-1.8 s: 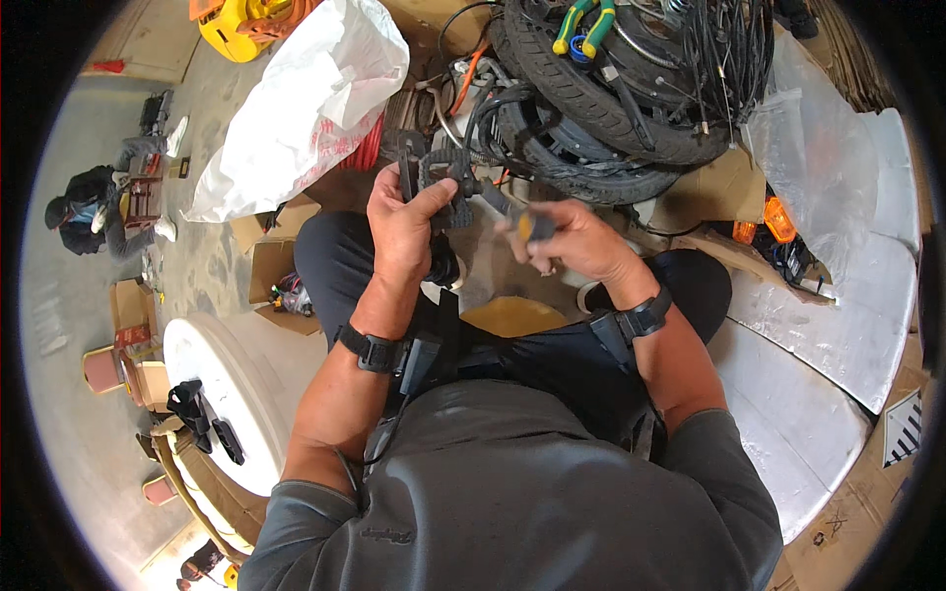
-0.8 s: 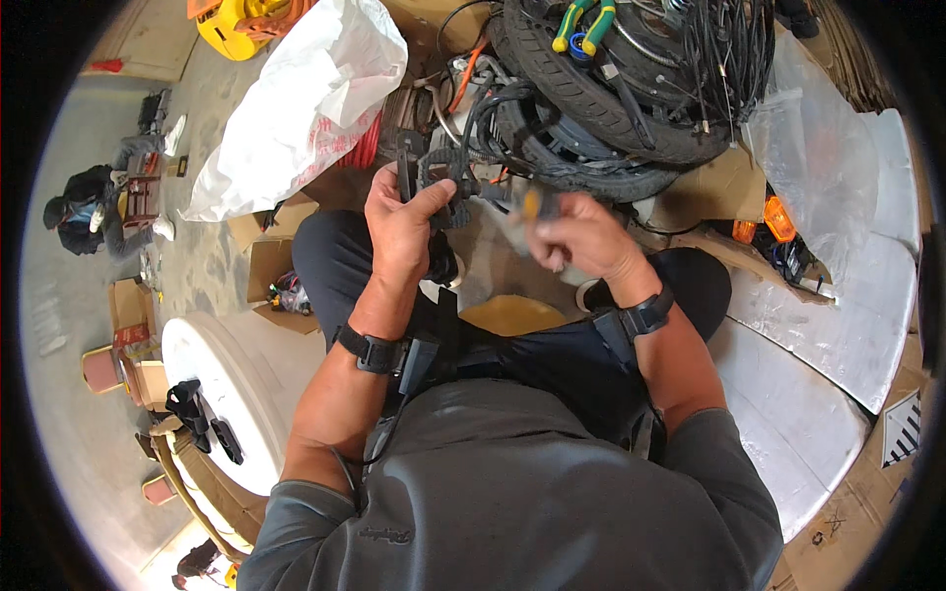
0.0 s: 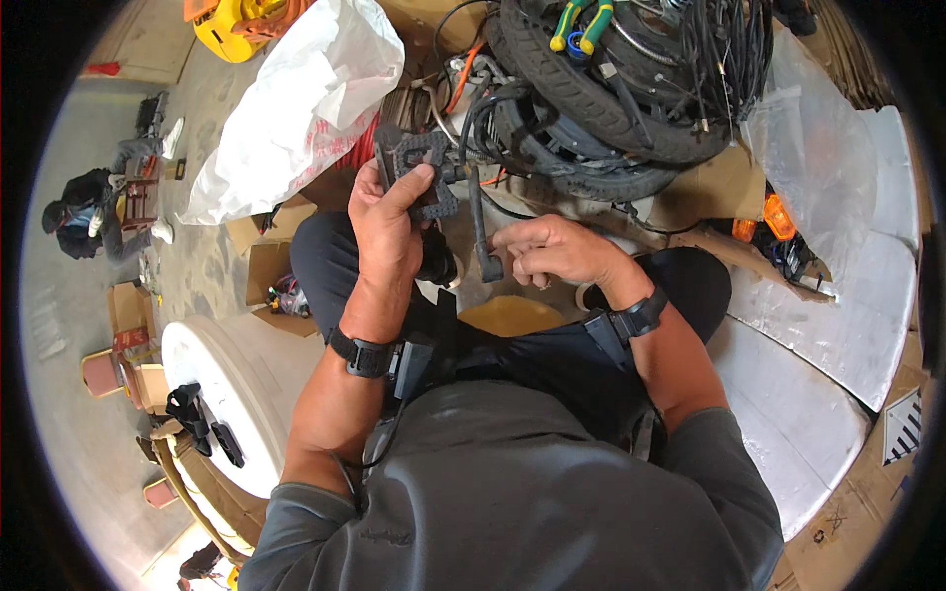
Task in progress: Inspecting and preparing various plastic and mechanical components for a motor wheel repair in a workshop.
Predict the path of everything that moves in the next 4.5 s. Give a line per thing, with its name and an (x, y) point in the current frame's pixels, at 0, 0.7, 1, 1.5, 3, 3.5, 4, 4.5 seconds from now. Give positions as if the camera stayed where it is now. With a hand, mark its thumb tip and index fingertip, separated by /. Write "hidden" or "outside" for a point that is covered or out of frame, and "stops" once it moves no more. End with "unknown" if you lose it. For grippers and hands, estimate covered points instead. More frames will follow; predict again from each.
black pedal with crank arm: (426, 173) (455, 186) (435, 175) (456, 184) (440, 180) (454, 192) (456, 195) (444, 182)
flat dark metal wrench: (386, 160) (413, 158) (390, 159) (413, 158) (395, 157) (411, 162) (417, 171) hidden
left hand: (426, 171)/(416, 153) (452, 181)/(439, 155) (437, 176)/(421, 155) (453, 181)/(437, 157) (437, 176)/(424, 152) (450, 185)/(435, 157) (454, 195)/(437, 170) (444, 179)/(431, 153)
right hand: (523, 263)/(491, 251) (554, 185)/(532, 165) (530, 266)/(494, 257) (564, 174)/(542, 152) (524, 250)/(497, 244) (522, 230)/(508, 195) (558, 219)/(522, 188) (529, 267)/(503, 266)

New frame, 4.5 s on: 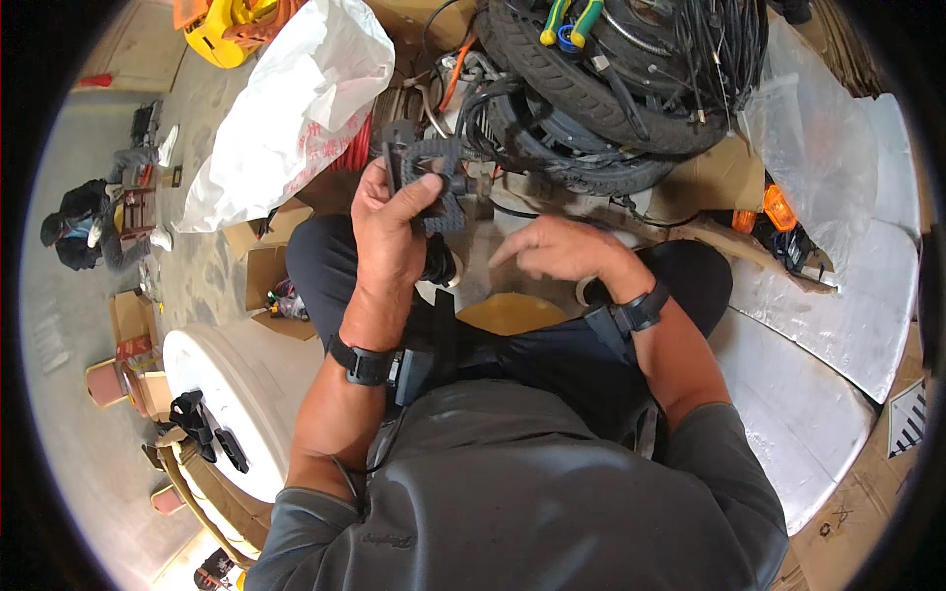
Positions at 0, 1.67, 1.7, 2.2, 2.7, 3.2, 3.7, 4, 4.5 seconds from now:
black pedal with crank arm: (436, 182) (512, 206) (518, 204) (517, 206) (505, 215) (498, 218) (490, 214) stops
flat dark metal wrench: hidden (462, 191) (461, 190) (471, 201) (470, 206) (462, 212) (455, 208) stops
left hand: (435, 178)/(422, 153) (464, 184)/(475, 179) (458, 178)/(475, 177) (460, 198)/(485, 181) (465, 215)/(483, 193) (465, 228)/(473, 188) (455, 228)/(464, 187) stops
right hand: (526, 264)/(499, 264) (526, 238)/(520, 223) (534, 237)/(528, 225) (537, 236)/(535, 235) (520, 249)/(522, 243) (506, 260)/(522, 248) (495, 256)/(518, 242) (487, 253)/(513, 243) (508, 237)/(504, 231)

